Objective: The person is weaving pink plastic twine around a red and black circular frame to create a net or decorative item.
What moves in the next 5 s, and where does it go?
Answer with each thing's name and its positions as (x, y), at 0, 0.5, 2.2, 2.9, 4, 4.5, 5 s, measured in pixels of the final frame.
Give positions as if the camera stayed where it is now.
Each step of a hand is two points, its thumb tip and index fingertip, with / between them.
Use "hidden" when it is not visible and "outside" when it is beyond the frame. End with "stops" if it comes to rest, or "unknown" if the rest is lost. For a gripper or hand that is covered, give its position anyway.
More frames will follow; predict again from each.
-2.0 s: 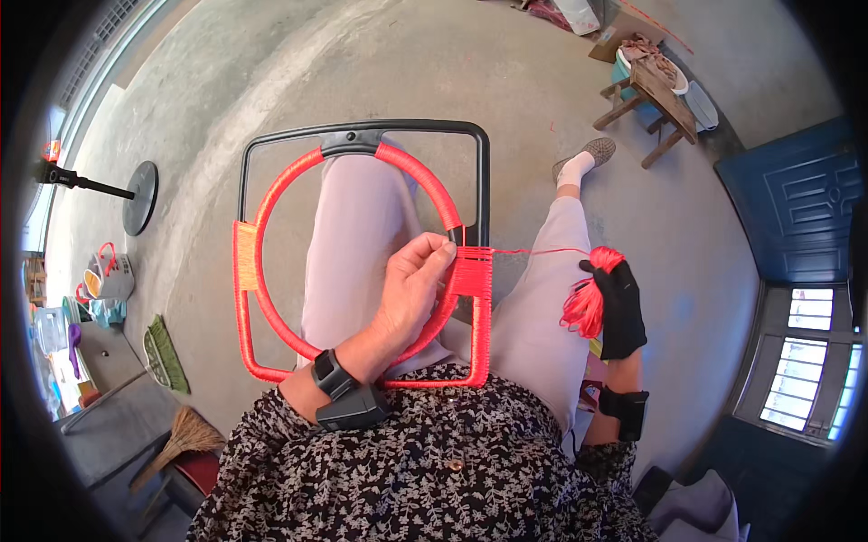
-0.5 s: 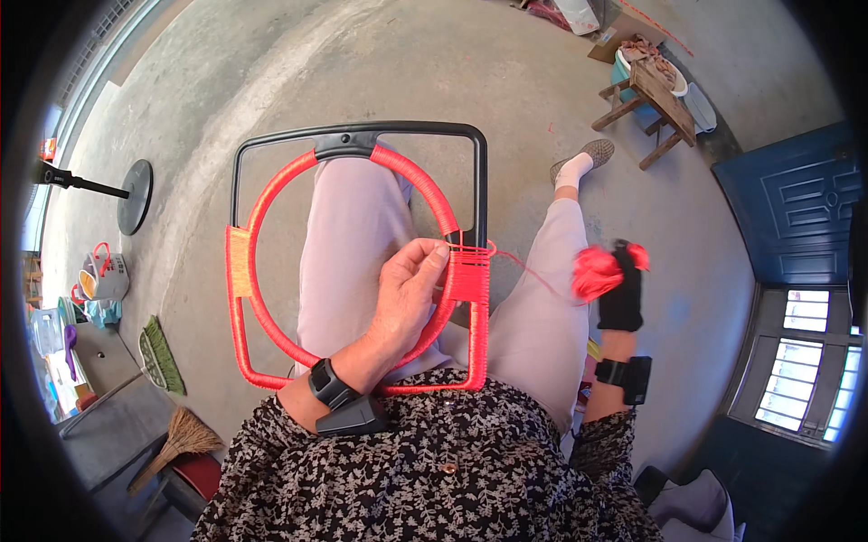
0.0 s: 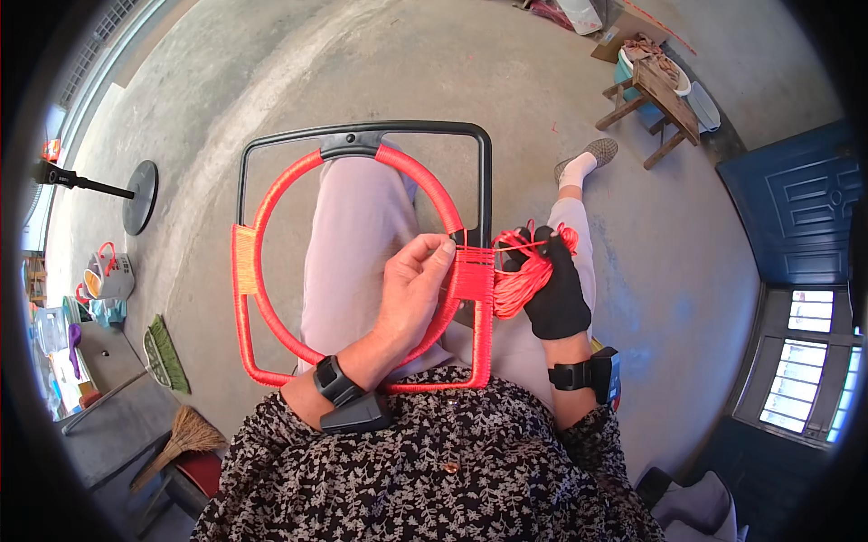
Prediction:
bundle of pink plastic twine: (529, 278) (551, 273) (628, 271) (603, 278) (518, 284) (591, 292) (629, 309)
left hand: (446, 243)/(457, 247) (454, 247)/(459, 251) (453, 249)/(455, 238) (449, 247)/(449, 241) (451, 260)/(457, 272) (457, 264)/(460, 277) (442, 254)/(456, 259)
right hand: (548, 234)/(542, 239) (546, 235)/(542, 236) (651, 241)/(641, 230) (596, 250)/(592, 230) (494, 267)/(496, 269) (607, 255)/(593, 246) (636, 295)/(623, 284)

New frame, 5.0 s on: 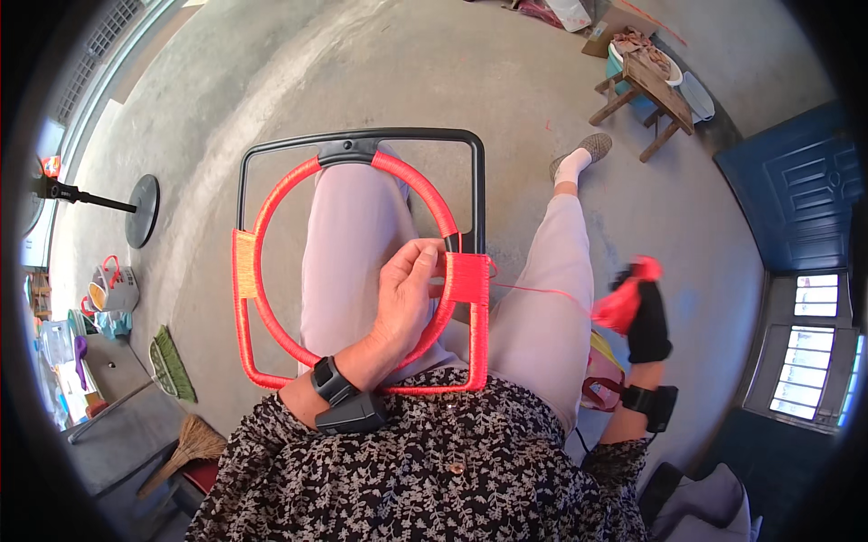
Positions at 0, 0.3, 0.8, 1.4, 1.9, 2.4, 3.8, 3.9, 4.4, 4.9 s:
bundle of pink plastic twine: (624, 298) (456, 311) (477, 233) (624, 264) (514, 282) (503, 284) (504, 320) (503, 289) (520, 287) (538, 245)
left hand: (429, 252)/(443, 256) (443, 266)/(452, 263) (440, 261)/(428, 232) (433, 247)/(448, 264) (431, 244)/(443, 251) (449, 257)/(453, 264) (505, 264)/(532, 260) (442, 213)/(465, 217) (438, 231)/(448, 244) (443, 253)/(456, 262)
right hand: (631, 283)/(617, 273) (449, 293)/(446, 261) (475, 244)/(484, 224) (637, 244)/(633, 235) (517, 246)/(508, 255) (483, 255)/(483, 253) (511, 251)/(503, 253) (487, 253)/(485, 261) (517, 245)/(507, 250) (537, 242)/(546, 222)

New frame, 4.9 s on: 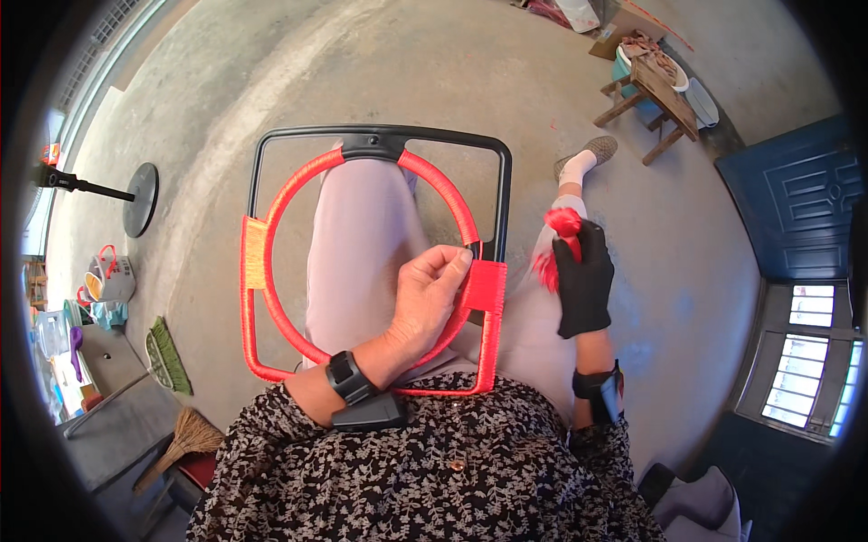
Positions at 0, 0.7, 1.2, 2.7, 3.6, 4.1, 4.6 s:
bundle of pink plastic twine: (556, 249) (423, 221) (565, 235) (637, 311) (436, 246) (548, 253) (588, 288)
left hand: (465, 253)/(476, 262) (451, 254)/(460, 240) (461, 250)/(462, 239) (458, 245)/(461, 259) (445, 251)/(447, 231) (457, 246)/(454, 236) (454, 245)/(461, 244)
right hand: (556, 246)/(565, 227) (482, 261)/(471, 240) (582, 239)/(589, 236) (669, 282)/(652, 280) (504, 230)/(523, 190) (567, 248)/(575, 221) (600, 257)/(592, 246)

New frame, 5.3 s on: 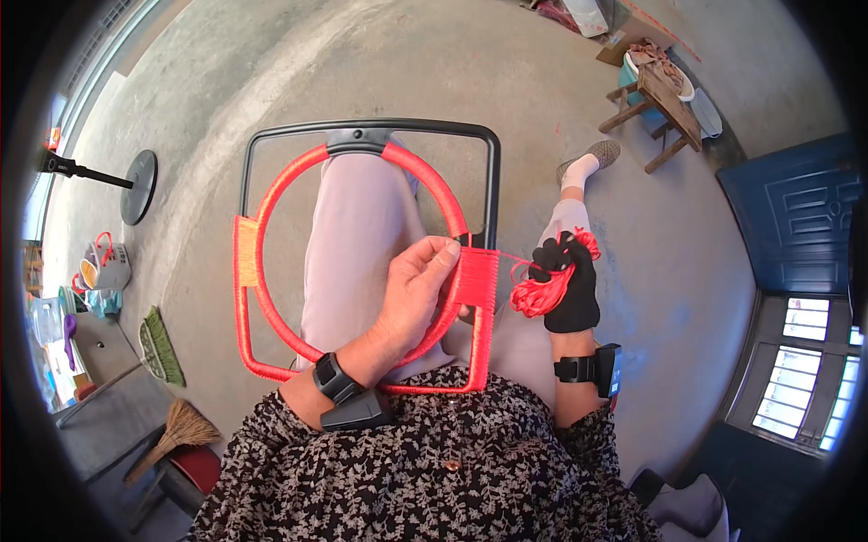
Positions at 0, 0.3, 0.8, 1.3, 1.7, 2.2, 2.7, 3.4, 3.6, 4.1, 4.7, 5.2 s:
bundle of pink plastic twine: (547, 289) (543, 289) (436, 197) (469, 228) (656, 276) (527, 285) (618, 290) (464, 307) (425, 234) (548, 255) (507, 280) (535, 273)
left hand: (455, 248)/(465, 258) (456, 248)/(462, 252) (438, 246)/(439, 225) (451, 250)/(463, 246) (450, 245)/(454, 236) (451, 247)/(457, 241) (449, 241)/(457, 253) (444, 255)/(452, 251) (435, 248)/(434, 224) (442, 246)/(451, 248) (446, 243)/(458, 252) (470, 255)/(479, 250)
right hand: (575, 242)/(570, 253) (547, 239)/(543, 241) (509, 229)/(510, 214) (506, 249)/(506, 233) (691, 268)/(675, 249) (520, 252)/(506, 259) (649, 265)/(638, 261) (461, 276)/(462, 235) (493, 236)/(517, 189) (558, 250)/(566, 241) (506, 240)/(487, 224) (569, 222)/(559, 236)

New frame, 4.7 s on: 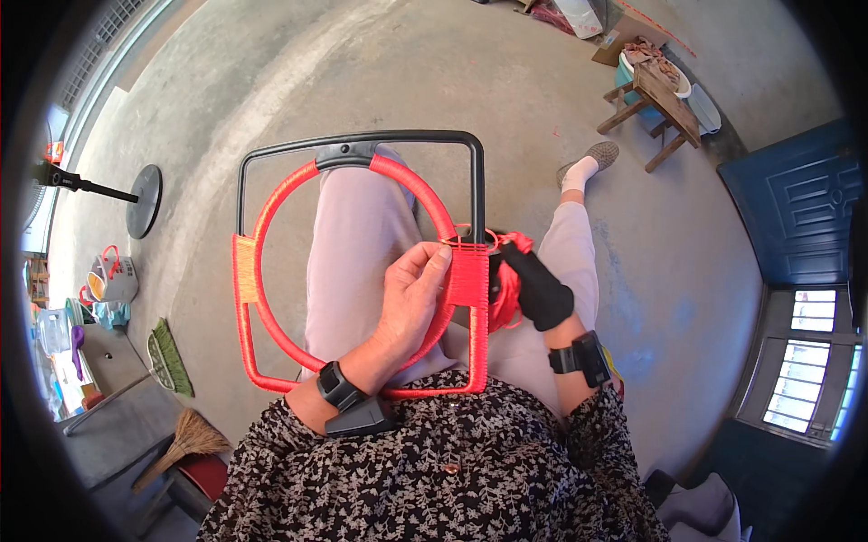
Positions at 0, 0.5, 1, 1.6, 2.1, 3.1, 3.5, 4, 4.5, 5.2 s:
bundle of pink plastic twine: (507, 285) (534, 277) (510, 277) (516, 299) (524, 298) (490, 228) (468, 230) (420, 220) (518, 228) (504, 285)
left hand: (443, 250)/(455, 259) (467, 261)/(477, 256) (454, 262)/(453, 250) (459, 268)/(454, 270) (455, 255)/(457, 248) (447, 250)/(457, 238) (442, 248)/(437, 227) (434, 258)/(442, 245) (443, 250)/(450, 243) (445, 250)/(448, 246)
right hand: (505, 246)/(486, 230) (566, 224)/(557, 239) (492, 242)/(496, 258) (497, 260)/(498, 273) (504, 259)/(505, 270) (516, 238)/(521, 210) (487, 261)/(478, 240) (502, 238)/(487, 234) (518, 233)/(519, 227) (503, 251)/(491, 253)

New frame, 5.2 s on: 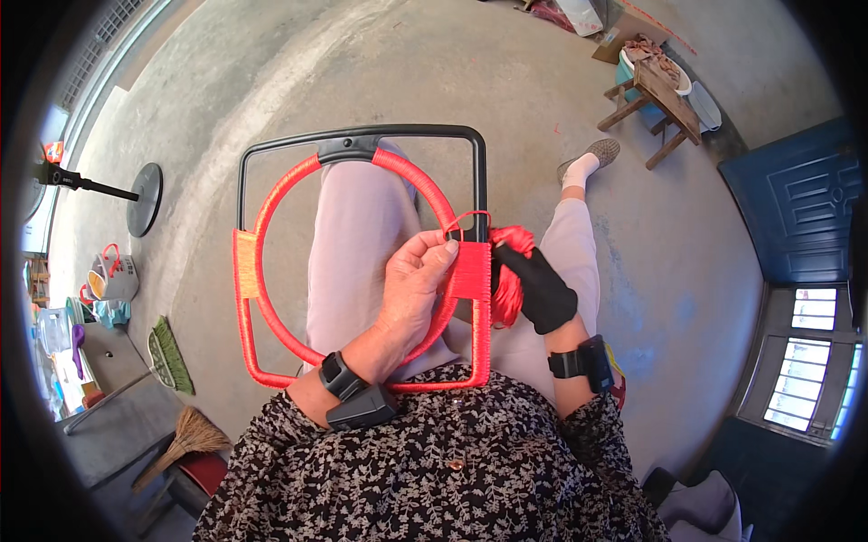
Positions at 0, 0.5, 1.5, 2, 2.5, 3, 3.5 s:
bundle of pink plastic twine: (509, 279) (537, 282) (440, 250) (478, 238) (609, 266) (528, 269) (535, 272)
left hand: (450, 244)/(453, 239) (464, 247)/(464, 243) (439, 248)/(446, 240) (434, 237)/(428, 215) (445, 235)/(452, 233) (447, 237)/(455, 239) (482, 260)/(491, 260)
right hand: (507, 245)/(496, 247) (537, 247)/(535, 257) (480, 241)/(488, 205) (488, 247)/(496, 219) (621, 244)/(614, 239) (537, 223)/(527, 231) (557, 223)/(548, 235)

